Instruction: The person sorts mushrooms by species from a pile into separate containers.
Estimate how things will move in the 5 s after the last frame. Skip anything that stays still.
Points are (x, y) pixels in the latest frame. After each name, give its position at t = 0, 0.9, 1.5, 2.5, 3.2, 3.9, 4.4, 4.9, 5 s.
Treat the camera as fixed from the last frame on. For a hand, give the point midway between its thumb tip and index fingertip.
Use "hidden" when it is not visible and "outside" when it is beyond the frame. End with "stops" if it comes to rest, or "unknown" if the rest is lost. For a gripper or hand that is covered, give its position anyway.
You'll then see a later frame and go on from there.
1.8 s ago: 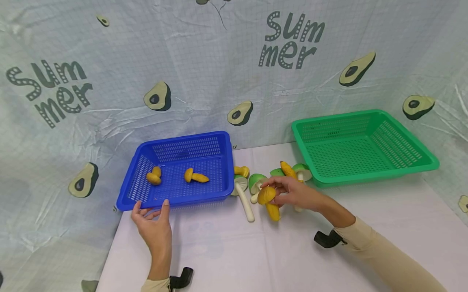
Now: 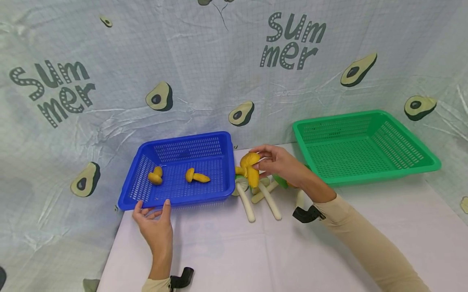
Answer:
yellow toy mushroom: (252, 168) (242, 156) (235, 150) (221, 149) (198, 167) stops
right hand: (249, 159) (240, 148) (233, 142) (221, 141) (231, 141) (255, 146) (266, 155) (273, 159) (274, 159)

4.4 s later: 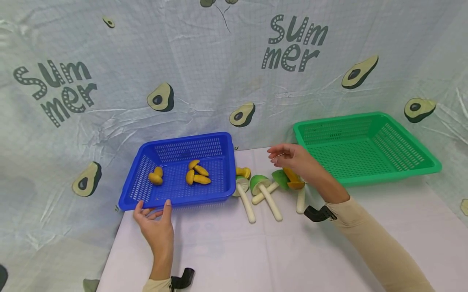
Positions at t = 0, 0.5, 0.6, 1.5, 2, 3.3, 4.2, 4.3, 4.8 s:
yellow toy mushroom: (293, 178) (293, 178) (293, 178) (286, 195) (286, 196) (284, 209) (287, 224) stops
right hand: (267, 156) (274, 160) (274, 160) (273, 175) (283, 182) (281, 198) (280, 212) stops

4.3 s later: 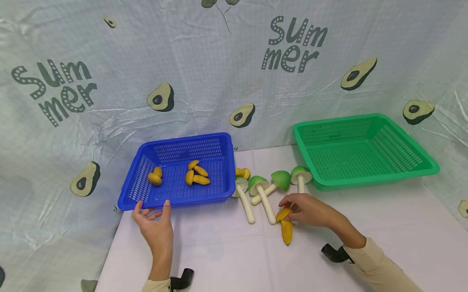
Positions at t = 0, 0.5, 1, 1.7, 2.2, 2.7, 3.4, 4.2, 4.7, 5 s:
yellow toy mushroom: (286, 225) (285, 226) (286, 226) (284, 218) (280, 203) (274, 190) (266, 175) (254, 164) (246, 160) (241, 159)
right hand: (279, 213) (278, 213) (279, 215) (279, 209) (275, 192) (268, 181) (263, 167) (253, 155) (245, 151) (240, 150)

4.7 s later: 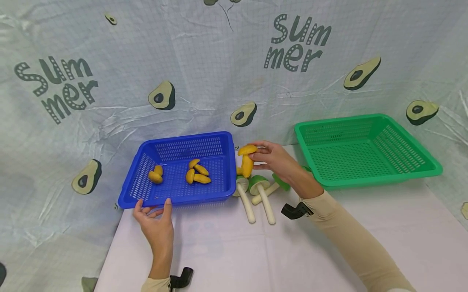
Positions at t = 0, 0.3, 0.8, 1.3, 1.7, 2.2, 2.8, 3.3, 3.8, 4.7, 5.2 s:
yellow toy mushroom: (247, 160) (242, 158) (235, 155) (228, 152) (225, 152) (221, 152) (204, 154) stops
right hand: (246, 151) (241, 149) (235, 147) (228, 144) (223, 144) (221, 143) (227, 145) (236, 151) (238, 160) (240, 169) (241, 172)

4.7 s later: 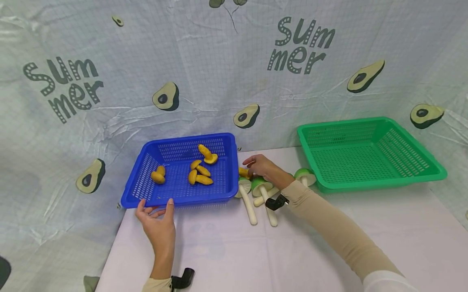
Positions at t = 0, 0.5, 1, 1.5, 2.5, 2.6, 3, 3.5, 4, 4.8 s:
yellow toy mushroom: (245, 173) (245, 173) (245, 169) (245, 164) (251, 164) (251, 164) (256, 162) (254, 160) (251, 158) (245, 157)
right hand: (242, 170) (244, 172) (246, 166) (245, 161) (248, 157) (248, 157) (252, 156) (251, 154) (250, 152) (242, 150)

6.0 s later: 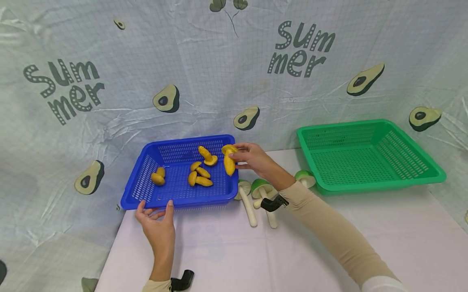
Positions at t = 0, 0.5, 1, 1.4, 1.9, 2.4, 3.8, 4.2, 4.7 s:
yellow toy mushroom: (230, 159) (223, 158) (220, 157) (218, 159) (219, 183) stops
left hand: (153, 201) (152, 201) (153, 201) (152, 201) (152, 201) (153, 201) (167, 198) (179, 201) (199, 208)
right hand: (227, 151) (220, 150) (218, 149) (218, 149) (222, 153) (232, 155) (282, 152) (303, 152) (337, 160)

